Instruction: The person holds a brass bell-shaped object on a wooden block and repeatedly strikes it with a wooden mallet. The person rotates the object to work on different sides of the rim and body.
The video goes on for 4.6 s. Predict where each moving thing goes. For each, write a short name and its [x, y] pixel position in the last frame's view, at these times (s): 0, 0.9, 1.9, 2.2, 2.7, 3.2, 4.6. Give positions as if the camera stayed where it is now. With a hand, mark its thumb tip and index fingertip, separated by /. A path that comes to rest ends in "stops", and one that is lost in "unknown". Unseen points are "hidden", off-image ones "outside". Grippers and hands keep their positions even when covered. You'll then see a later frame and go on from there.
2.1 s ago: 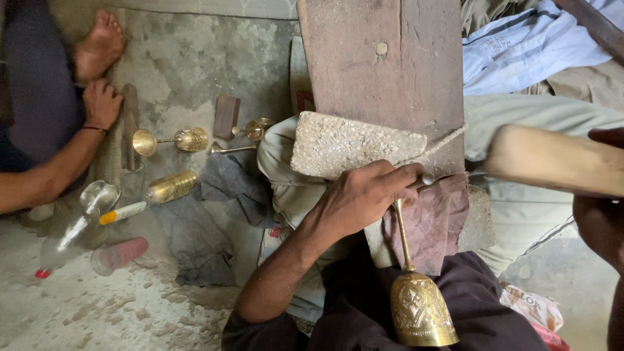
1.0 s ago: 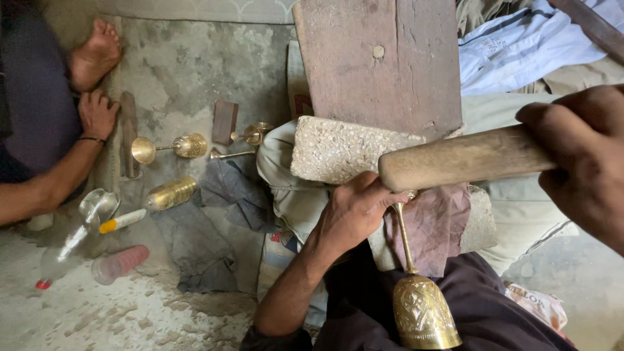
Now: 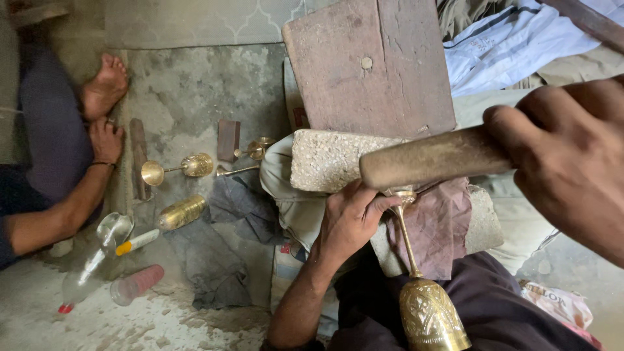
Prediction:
flat wooden mallet: [453, 156] [475, 153] [590, 187] [533, 149] [511, 143] [497, 133] [463, 154]
small metal chisel: hidden [391, 183] [359, 191] [393, 187] [397, 179] [399, 175] hidden
left hand: [396, 201]/[388, 185] [397, 199]/[387, 181] [377, 198]/[363, 181] [403, 199]/[391, 178] [406, 196]/[394, 178] stops
right hand: [521, 155]/[491, 115] [529, 156]/[496, 114] [544, 217]/[589, 185] [526, 216]/[551, 162] [544, 172]/[543, 124] [545, 164]/[543, 113] [546, 157]/[530, 98]

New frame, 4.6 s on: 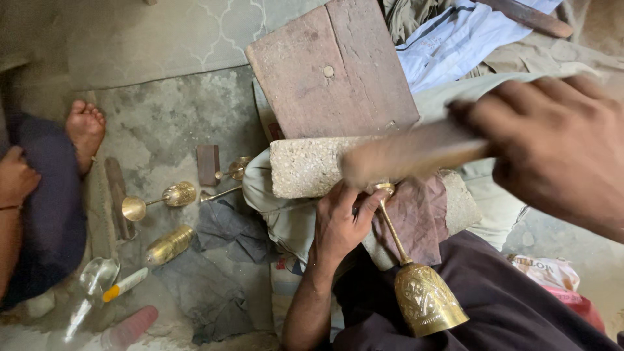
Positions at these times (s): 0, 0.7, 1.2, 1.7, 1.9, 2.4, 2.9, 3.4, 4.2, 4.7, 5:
engraved brass goblet: [418, 281] [420, 280] [423, 281] [423, 283] [420, 281] [409, 266] [424, 284] [421, 281] [423, 286] stops
flat wooden mallet: [424, 151] [521, 102] [514, 151] [491, 148] [453, 181] [431, 293] [502, 193] [464, 168] [449, 156] [442, 166] [452, 158]
small metal chisel: hidden [374, 188] [387, 187] [383, 186] [365, 194] [351, 183] [375, 186] hidden hidden hidden hidden
left hand: [383, 194]/[369, 180] [387, 195]/[375, 182] [391, 198]/[388, 178] [393, 198]/[384, 182] [384, 192]/[374, 184] [364, 192]/[350, 180] [391, 192]/[375, 177] [390, 197]/[384, 182] [392, 200]/[382, 187] [389, 203]/[377, 194] [386, 201]/[370, 184]
right hand: [494, 143]/[469, 95] [503, 159]/[507, 99] [516, 164]/[509, 118] [526, 157]/[511, 118] [518, 191]/[497, 157] [470, 318]/[448, 275] [482, 238]/[480, 190] [519, 178]/[502, 134] [514, 164]/[485, 124] [511, 166]/[483, 126] [514, 159]/[492, 109]

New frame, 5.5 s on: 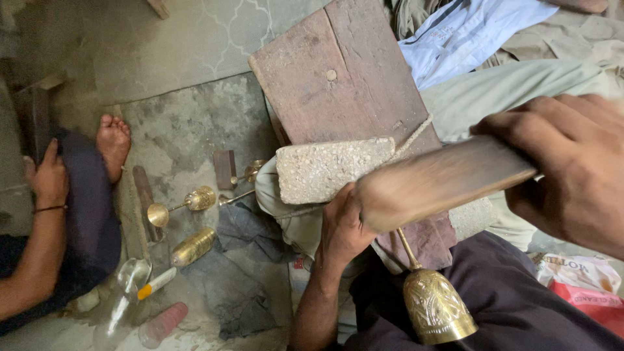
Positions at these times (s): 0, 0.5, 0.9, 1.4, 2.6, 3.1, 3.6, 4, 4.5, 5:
flat wooden mallet: [450, 181] [438, 159] [453, 170] [461, 183] [431, 333] [465, 300] [448, 192] [493, 131] [481, 157] [471, 139]
small metal chisel: hidden hidden hidden hidden [319, 210] [352, 199] [366, 200] [377, 201] [383, 202] [383, 200]
left hand: [388, 212]/[372, 189] [389, 205]/[377, 187] [389, 210]/[382, 192] [384, 207]/[389, 196] [340, 213]/[328, 204] [370, 202]/[355, 190] [387, 209]/[384, 192] [391, 207]/[375, 194] [391, 211]/[382, 195] [394, 211]/[384, 196]
right hand: [504, 177]/[480, 122] [519, 168]/[480, 116] [521, 168]/[491, 125] [523, 169]/[495, 137] [473, 334]/[460, 296] [484, 330]/[469, 289] [531, 201]/[487, 157] [515, 165]/[530, 124] [507, 162]/[470, 116] [515, 159]/[483, 115]

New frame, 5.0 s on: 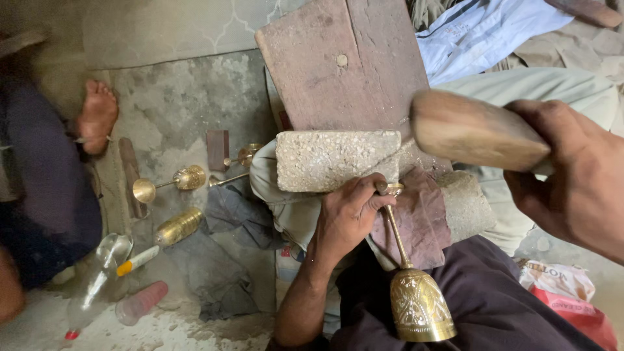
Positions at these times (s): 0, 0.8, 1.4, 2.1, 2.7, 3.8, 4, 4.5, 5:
engraved brass goblet: [415, 286] [417, 283] [419, 283] [419, 285] [419, 284] [423, 285] [426, 287] [416, 252] [396, 264]
flat wooden mallet: [483, 133] [443, 173] [469, 177] [458, 166] [492, 174] [528, 156] [483, 183] [430, 283] [420, 297]
small metal chisel: [383, 188] hidden hidden hidden [397, 194] [395, 190] [388, 190] [348, 216] [343, 187]
left hand: [392, 200]/[384, 183] [382, 200]/[374, 189] [387, 203]/[376, 183] [390, 198]/[383, 182] [392, 201]/[395, 191] [382, 198]/[394, 179] [392, 199]/[396, 182] [373, 215]/[356, 204] [364, 193]/[350, 180]
right hand: [524, 158]/[499, 109] [526, 177]/[491, 122] [527, 174]/[499, 117] [540, 166]/[510, 118] [536, 185]/[535, 128] [527, 188]/[533, 132] [520, 191]/[523, 136] [465, 300]/[463, 247] [467, 324]/[441, 281]

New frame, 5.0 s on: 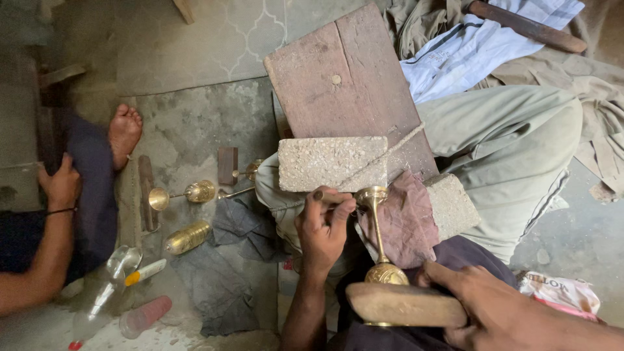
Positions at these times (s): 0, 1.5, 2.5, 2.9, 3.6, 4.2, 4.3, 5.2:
engraved brass goblet: [386, 273] [388, 297] [388, 287] [390, 289] [390, 288] [386, 293] [387, 293] [391, 292]
flat wooden mallet: [409, 305] [426, 185] [508, 143] [428, 180] [440, 189] [446, 185] [511, 173] [451, 189]
small metal chisel: [331, 197] hidden [362, 204] hidden hidden hidden [374, 211] [376, 209]
left hand: [350, 202]/[338, 191] [369, 214]/[372, 191] [378, 210]/[364, 195] [375, 211]/[366, 198] [376, 216]/[369, 198] [376, 220]/[373, 206] [372, 219]/[375, 205] [367, 215]/[374, 206]
right hand: [455, 331]/[428, 289] [497, 172]/[464, 134] [477, 187]/[484, 120] [503, 184]/[461, 135] [490, 176]/[461, 132] [504, 182]/[474, 147] [500, 179]/[482, 140] [506, 196]/[476, 151]

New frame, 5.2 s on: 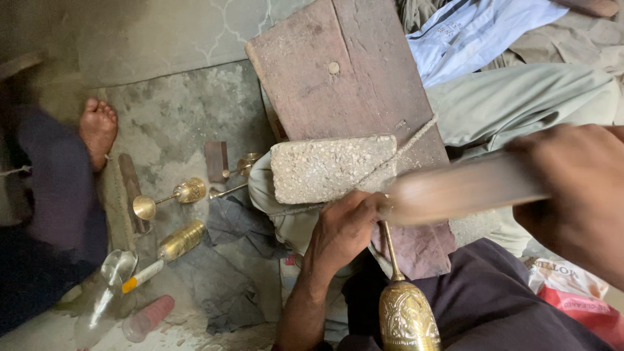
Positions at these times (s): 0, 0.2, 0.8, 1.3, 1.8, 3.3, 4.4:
engraved brass goblet: [403, 296] [405, 300] [392, 295] [414, 292] [410, 295] [428, 297] [429, 293]
flat wooden mallet: [470, 188] [526, 198] [426, 344] [439, 344] [465, 347] [463, 201] [463, 172]
small metal chisel: [383, 208] [384, 209] [363, 259] [404, 255] [399, 256] [360, 213] hidden
left hand: [373, 213]/[382, 205] [377, 214]/[380, 196] [377, 283]/[376, 271] [411, 276]/[401, 256] [405, 278]/[395, 260] [383, 215]/[364, 203] [394, 207]/[393, 187]
right hand: [531, 195]/[502, 148] [514, 195]/[511, 142] [458, 345]/[441, 308] [493, 333]/[446, 297] outside/[444, 297] [542, 214]/[517, 156] [528, 172]/[507, 126]

